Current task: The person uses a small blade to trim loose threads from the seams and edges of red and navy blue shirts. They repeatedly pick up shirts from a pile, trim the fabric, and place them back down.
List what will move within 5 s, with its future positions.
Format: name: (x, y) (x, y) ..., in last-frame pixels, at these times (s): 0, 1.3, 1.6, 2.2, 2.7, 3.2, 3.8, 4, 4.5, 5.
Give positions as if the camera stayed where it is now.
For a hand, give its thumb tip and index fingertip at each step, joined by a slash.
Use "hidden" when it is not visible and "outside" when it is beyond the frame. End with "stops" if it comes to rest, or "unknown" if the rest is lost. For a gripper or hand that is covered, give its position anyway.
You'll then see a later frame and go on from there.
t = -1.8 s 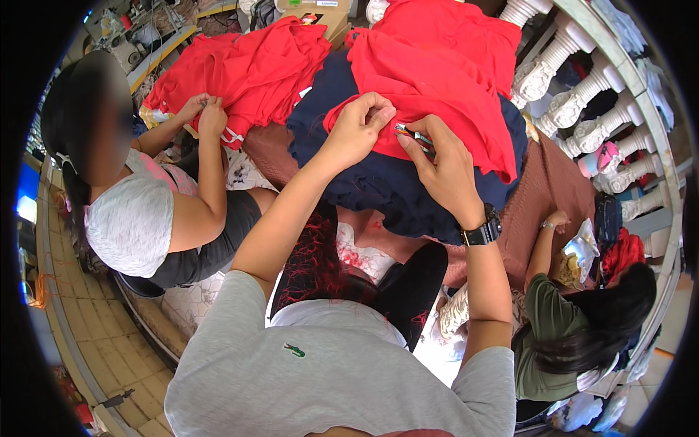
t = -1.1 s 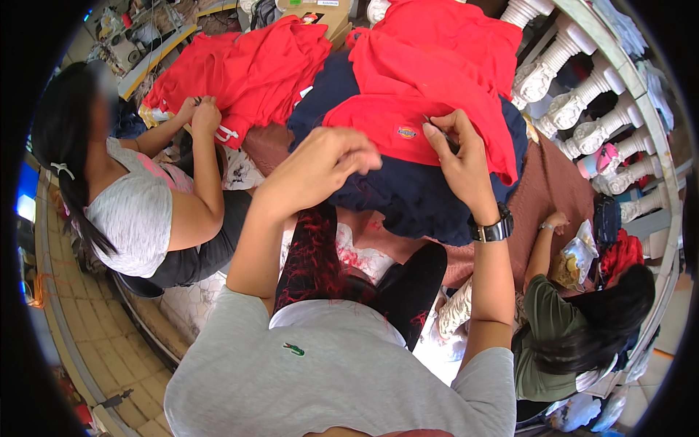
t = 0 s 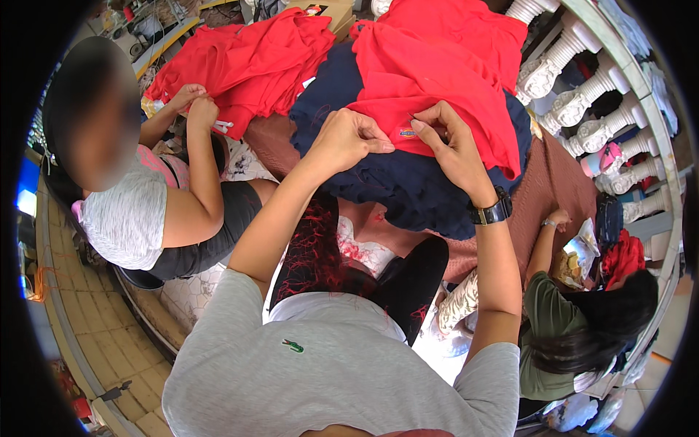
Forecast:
red shirt with logo patch: (430, 87) (428, 87) (430, 88) (432, 93) (433, 92) (425, 135) (425, 135) (425, 135) (414, 104) (382, 59)
small metal thread snips: (435, 128) (434, 130) (437, 132) (425, 135) (416, 139) (460, 148) (515, 235) (507, 233) (494, 229) (494, 229)
left hand: (388, 143)/(383, 142) (396, 140)/(389, 135) (387, 135)/(383, 134) (385, 134)/(381, 135) (381, 125)/(379, 132) (357, 157)/(354, 148) (311, 196)/(318, 185) (324, 131)/(316, 119) (340, 24)/(348, 22) outside
right hand: (416, 125)/(419, 124) (415, 127)/(416, 123) (415, 131)/(416, 122) (411, 145)/(414, 126) (407, 140)/(411, 134) (438, 153)/(449, 132) (497, 227)/(505, 214) (516, 214)/(525, 213) (542, 142)/(543, 127) outside

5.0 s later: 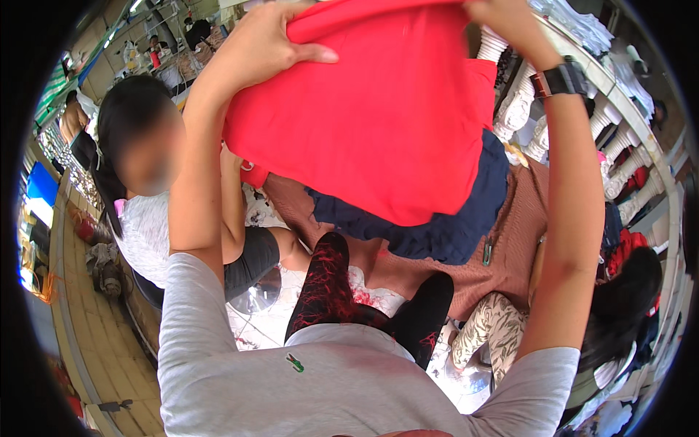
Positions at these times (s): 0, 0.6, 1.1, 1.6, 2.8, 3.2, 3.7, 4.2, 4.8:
red shirt with logo patch: (366, 109) (407, 178) (398, 262) (417, 289) (436, 288) (548, 344) (515, 399) (518, 413) (516, 407)
left hand: (334, 38)/(323, 26) (216, 116)/(247, 97) (248, 160)/(270, 142) (218, 187)/(226, 170) (418, 277)/(441, 250) (315, 330)/(312, 312) (358, 299)/(364, 293) (373, 262)/(368, 257) (328, 310)/(340, 291)
right hand: (454, 10)/(458, 7) (581, 49)/(561, 36) (555, 243)/(562, 197) (560, 312)/(571, 297) (483, 248)/(494, 234) (519, 337)/(520, 331) (445, 337)/(447, 332) (443, 336)/(444, 332) (442, 342)/(444, 337)

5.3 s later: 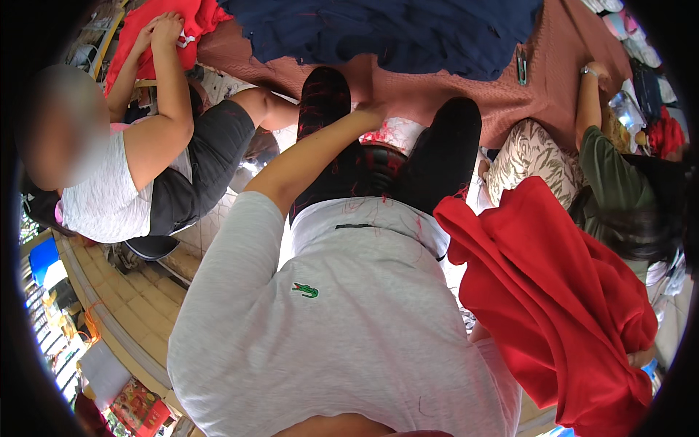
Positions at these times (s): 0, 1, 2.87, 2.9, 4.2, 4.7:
red shirt with logo patch: (557, 300) (567, 312) (565, 263) (567, 261) hidden hidden
left hand: (381, 142)/(385, 119) (365, 174)/(375, 165) (401, 122)/(402, 102) (406, 130)/(407, 112) unknown
right hand: (487, 193)/(490, 185) (494, 211)/(499, 204) (510, 216)/(520, 204) (525, 210)/(535, 197) unknown

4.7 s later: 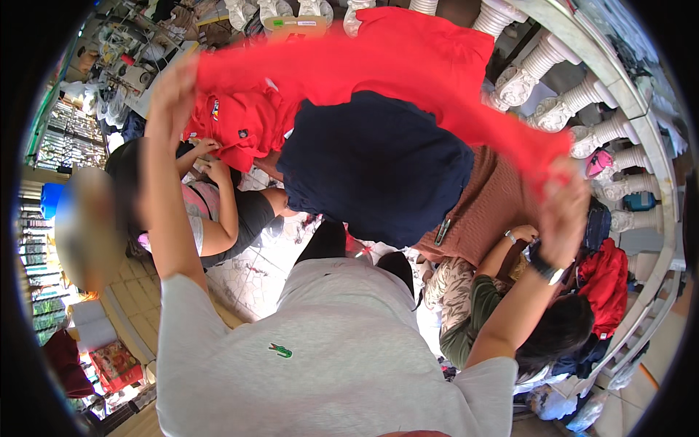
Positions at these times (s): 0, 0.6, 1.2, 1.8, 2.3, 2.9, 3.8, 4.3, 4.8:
red shirt with logo patch: (377, 71) (372, 167) (380, 130) (413, 63) (403, 103) (413, 88) (392, 76) (385, 131) (390, 113)
stack of red shirts: (431, 44) (431, 44) (431, 44) (431, 44) (434, 35) (439, 23) (443, 11) (428, 48) (431, 42)
left hand: (198, 71)/(210, 51) (324, 113)/(318, 95) (284, 105)/(282, 96) (313, 4)/(322, 0) (357, 27)/(368, 25) (340, 23)/(346, 18) (243, 22)/outside (356, 50)/(367, 48) (335, 54)/(341, 47)
right hand: (552, 173)/(557, 150) (458, 136)/(464, 144) (504, 120)/(511, 122) (531, 60)/(532, 60) (487, 54)/(492, 55) (511, 103)/(513, 88) (519, 110)/(514, 99) (472, 77)/(472, 78) (488, 115)/(489, 105)

